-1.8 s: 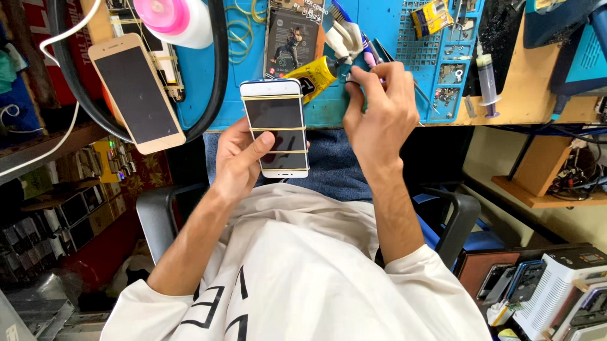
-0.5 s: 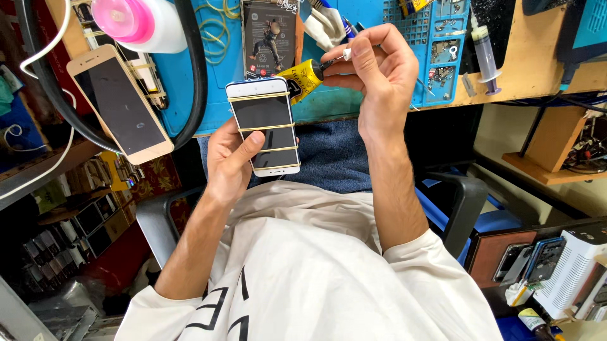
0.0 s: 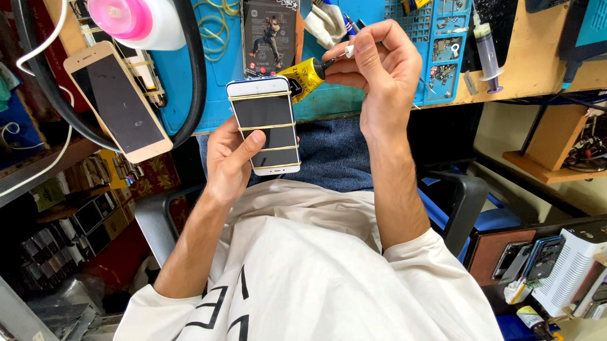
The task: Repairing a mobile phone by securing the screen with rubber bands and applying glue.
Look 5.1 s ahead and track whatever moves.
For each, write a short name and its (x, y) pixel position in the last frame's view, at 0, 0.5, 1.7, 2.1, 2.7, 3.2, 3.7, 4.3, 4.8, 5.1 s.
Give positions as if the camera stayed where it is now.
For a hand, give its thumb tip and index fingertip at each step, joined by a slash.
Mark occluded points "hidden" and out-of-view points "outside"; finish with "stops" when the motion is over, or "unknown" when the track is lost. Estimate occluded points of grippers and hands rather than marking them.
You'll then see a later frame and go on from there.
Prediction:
white phone wrapped in rubber bands: (266, 126) (266, 126) (232, 115) (216, 118) (220, 120) (253, 140) (287, 137) (283, 107) (263, 115) (278, 126)
yellow T-7000 glue tube: (301, 80) (301, 81) (366, 19) stops
small white glue cap: (349, 51) (348, 54) hidden (420, 51) stops
yellow rubber band: hidden hidden hidden hidden (242, 40) (294, 106) (383, 105) (365, 86) (329, 128) (285, 143)
left hand: (260, 134)/(266, 111) (260, 132)/(266, 110) (226, 123)/(230, 91) (211, 125)/(208, 94) (213, 128)/(216, 89) (252, 148)/(258, 125) (280, 146)/(289, 110) (171, 150)/(229, 78) (265, 126)/(245, 104) (267, 132)/(261, 121)
right hand: (357, 34)/(354, 46) (356, 36)/(355, 46) (418, 27)/(427, 31) (215, 20)/(211, 26) (258, 44)/(262, 48) (307, 109)/(302, 112) (374, 111)/(383, 60) (326, 109)/(357, 81) (298, 182)/(313, 78) (269, 209)/(262, 119)

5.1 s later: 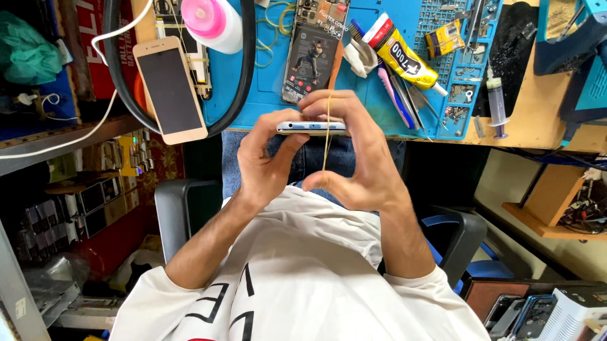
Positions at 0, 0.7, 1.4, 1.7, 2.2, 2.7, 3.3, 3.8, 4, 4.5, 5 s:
white phone wrapped in rubber bands: (313, 128) (288, 40) (334, 108) (345, 148) (331, 149) (335, 140) (320, 116) (302, 94) (301, 95) (303, 93) (311, 96)
yellow rubber band: (327, 134) (385, 93) (382, 119) (359, 161) (328, 148) (333, 141) (324, 114) (305, 99) (302, 99) (301, 98) (309, 98)
left hand: (301, 132)/(299, 120) (259, 43)/(253, 11) (326, 119)/(323, 97) (336, 152)/(341, 134) (317, 146)/(326, 136) (331, 147)/(327, 134) (311, 125)/(307, 103) (298, 117)/(288, 91) (290, 114)/(277, 86) (286, 103)/(281, 84) (293, 105)/(290, 83)
right hand: (305, 187)/(310, 113) (466, 140)/(485, 145) (354, 168)/(376, 79) (326, 176)/(355, 133) (310, 155)/(320, 127) (340, 139)/(345, 129) (358, 106)/(367, 91) (314, 137)/(340, 119) (310, 137)/(333, 134) (327, 143)/(347, 136) (332, 148)/(359, 137)

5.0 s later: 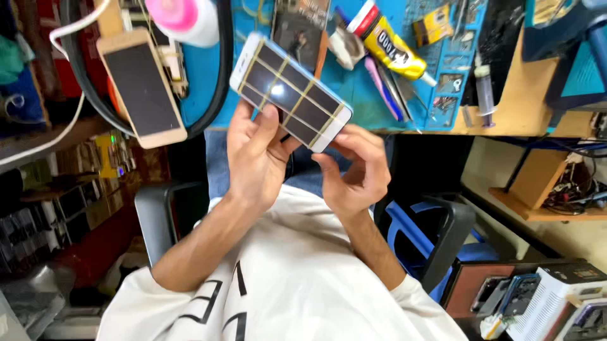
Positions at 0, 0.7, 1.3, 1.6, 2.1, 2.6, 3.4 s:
white phone wrapped in rubber bands: (290, 93) (290, 94) (298, 100) (301, 116) (324, 160) (291, 88) (317, 100)
yellow rubber band: (288, 96) (289, 96) (298, 100) (301, 116) (324, 161) (291, 90) (317, 101)
left hand: (272, 104)/(268, 80) (274, 109)/(267, 83) (284, 114)/(279, 88) (287, 116)/(291, 89) (317, 151)/(333, 135) (275, 104)/(267, 75) (306, 124)/(282, 85)
right hand: (314, 148)/(343, 135) (317, 146)/(334, 142) (346, 132)/(352, 120) (362, 132)/(353, 123) (382, 104)/(356, 128) (320, 146)/(337, 139) (327, 138)/(372, 94)

